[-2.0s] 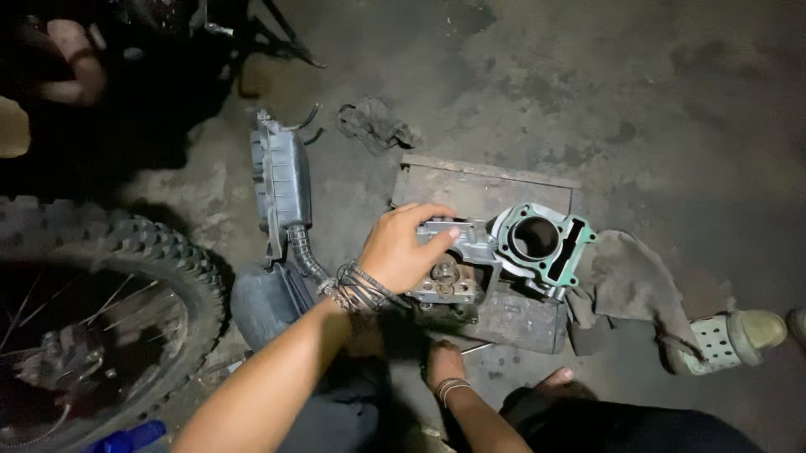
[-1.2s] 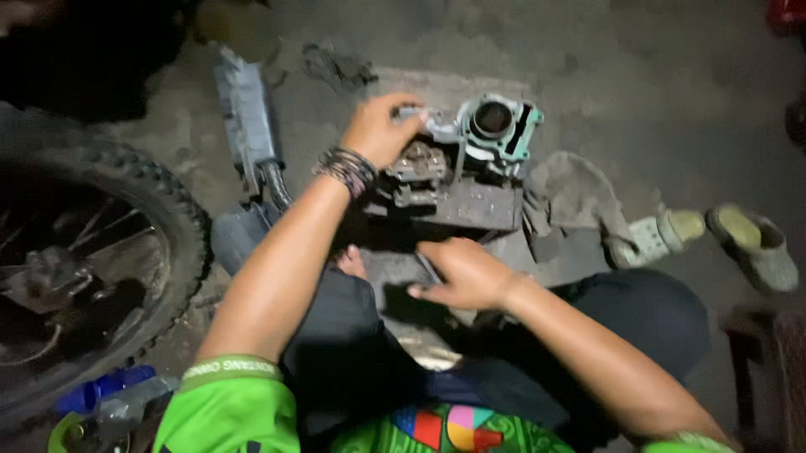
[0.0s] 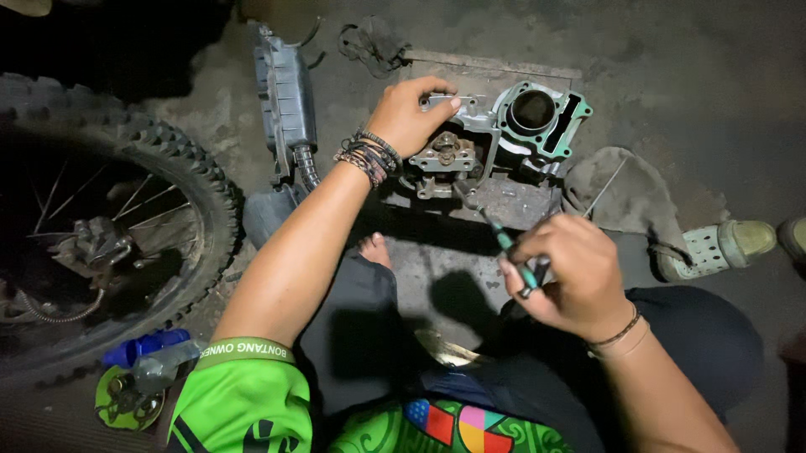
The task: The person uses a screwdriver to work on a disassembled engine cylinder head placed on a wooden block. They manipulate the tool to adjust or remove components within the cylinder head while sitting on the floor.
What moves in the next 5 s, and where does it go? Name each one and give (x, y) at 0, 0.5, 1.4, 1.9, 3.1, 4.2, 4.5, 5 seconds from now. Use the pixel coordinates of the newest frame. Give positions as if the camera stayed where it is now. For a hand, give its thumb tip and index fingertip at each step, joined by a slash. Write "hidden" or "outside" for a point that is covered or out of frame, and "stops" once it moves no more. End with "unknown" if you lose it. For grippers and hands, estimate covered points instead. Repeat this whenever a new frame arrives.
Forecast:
green toothbrush: (504, 239) (500, 230) (514, 235) (485, 243) (457, 238) (494, 237) (489, 232) (499, 229)
T-handle metal screwdriver: (586, 211) (548, 239) (567, 262) (532, 219) (540, 231) (543, 257) (534, 259) (544, 255)
right hand: (503, 264)/(520, 262) (495, 245)/(513, 237) (521, 251)/(541, 253) (483, 260)/(505, 259) (463, 268)/(479, 278) (496, 253)/(515, 260) (490, 253)/(508, 258) (499, 243)/(519, 249)

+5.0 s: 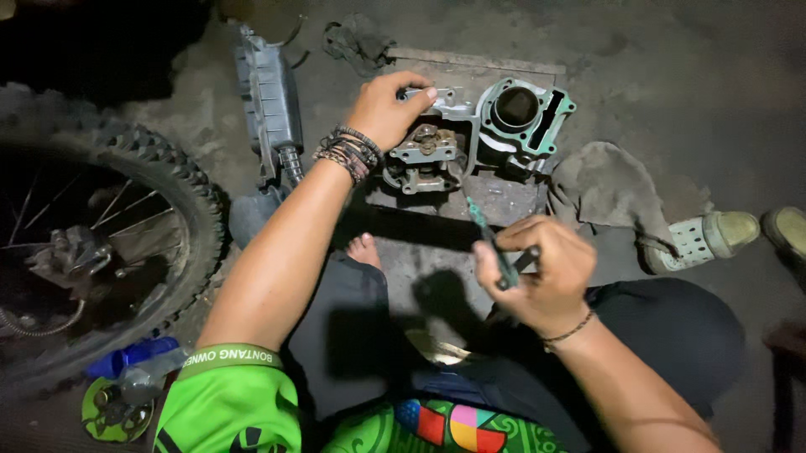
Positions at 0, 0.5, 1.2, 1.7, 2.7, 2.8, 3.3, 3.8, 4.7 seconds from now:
green toothbrush: (484, 229) (448, 237) (448, 235) (461, 236) (487, 229) (487, 230) (527, 185) (516, 206) (516, 206)
T-handle metal screwdriver: (529, 254) (514, 238) (530, 223) (538, 223) (532, 251) (536, 251) (602, 195) (600, 203) (487, 226)
right hand: (484, 243)/(504, 248) (436, 271)/(473, 278) (434, 262)/(469, 277) (458, 258)/(484, 276) (492, 246)/(510, 249) (491, 249)/(509, 253) (550, 197)/(575, 194) (550, 206)/(579, 164) (521, 246)/(506, 225)

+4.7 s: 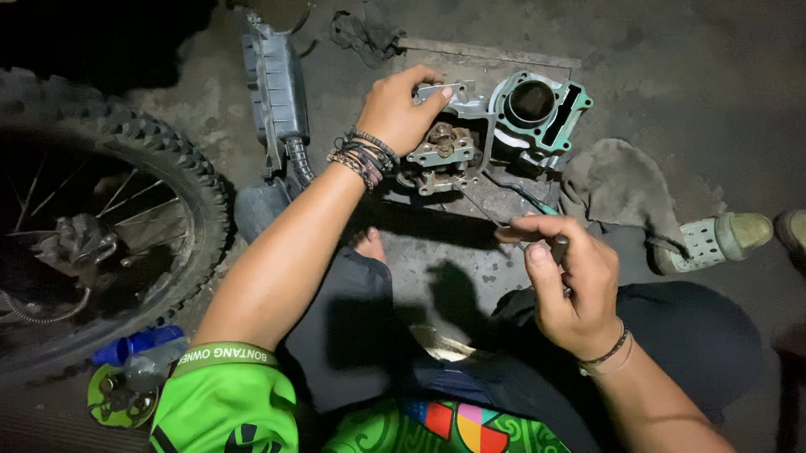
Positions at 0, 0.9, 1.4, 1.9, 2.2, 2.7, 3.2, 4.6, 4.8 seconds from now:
T-handle metal screwdriver: (500, 225) (483, 231) (481, 228) (474, 233) (480, 232) (627, 209) (594, 194) (467, 235) (463, 232)
left hand: (448, 89)/(442, 81) (462, 100)/(444, 80) (463, 99)/(443, 80) (464, 99)/(442, 84) (463, 99)/(444, 85) (464, 103)/(445, 87) stops
right hand: (536, 247)/(520, 224) (503, 261)/(495, 233) (499, 260)/(491, 232) (483, 278)/(473, 248) (472, 271)/(469, 245) (618, 218)/(620, 204) (607, 203)/(584, 221) (454, 277)/(471, 278) (449, 280)/(465, 278)

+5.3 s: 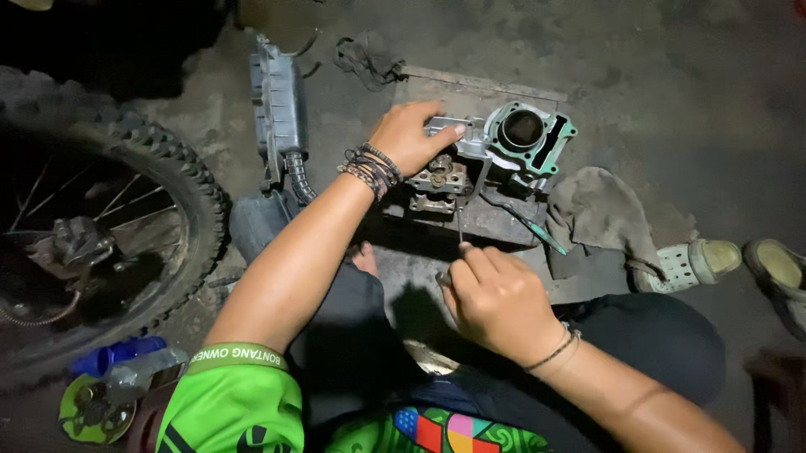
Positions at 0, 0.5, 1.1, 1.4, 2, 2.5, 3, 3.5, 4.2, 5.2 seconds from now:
T-handle metal screwdriver: (461, 240) (464, 240) (463, 246) (498, 227) (503, 228) (481, 235) (494, 228) (501, 227) (490, 229) (489, 226)
right hand: (452, 275)/(466, 280) (454, 278)/(469, 279) (438, 313)/(432, 277) (520, 246)/(484, 241) (546, 241)/(510, 236) (493, 273)/(499, 276) (529, 243)/(528, 275) (538, 229)/(513, 249) (505, 241)/(502, 259) (512, 240)/(492, 240)

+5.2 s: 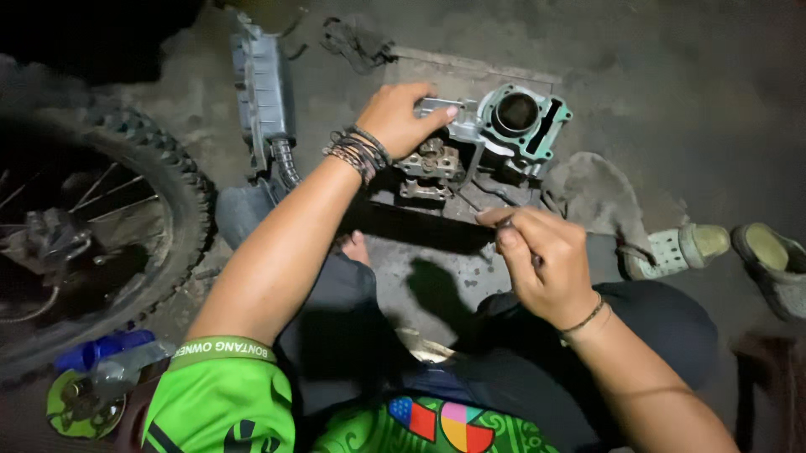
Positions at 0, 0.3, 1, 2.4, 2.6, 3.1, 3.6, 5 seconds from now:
T-handle metal screwdriver: (482, 215) (487, 213) (486, 217) (464, 229) (456, 233) (456, 230) (455, 225) (469, 223)
right hand: (506, 229)/(485, 229) (513, 222)/(503, 243) (509, 231)/(501, 250) (447, 278)/(471, 275) (426, 292)/(456, 278) (431, 295)/(461, 284) (438, 273)/(462, 269) (472, 250)/(484, 261)

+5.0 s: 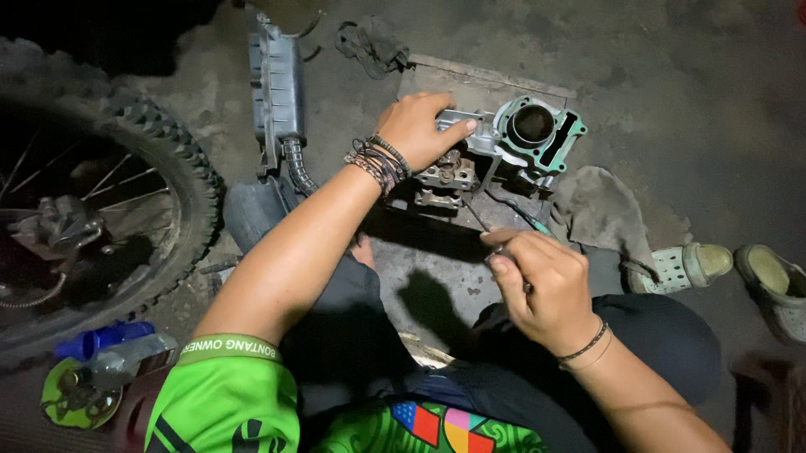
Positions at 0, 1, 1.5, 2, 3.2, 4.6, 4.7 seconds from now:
T-handle metal screwdriver: (486, 229) (504, 224) (505, 231) (504, 229) (493, 230) stops
right hand: (490, 255)/(499, 267) (540, 217)/(526, 255) (540, 229)/(532, 266) (547, 243)/(536, 275) (504, 242)/(505, 265) (522, 232)/(518, 260) (507, 238)/(505, 265)

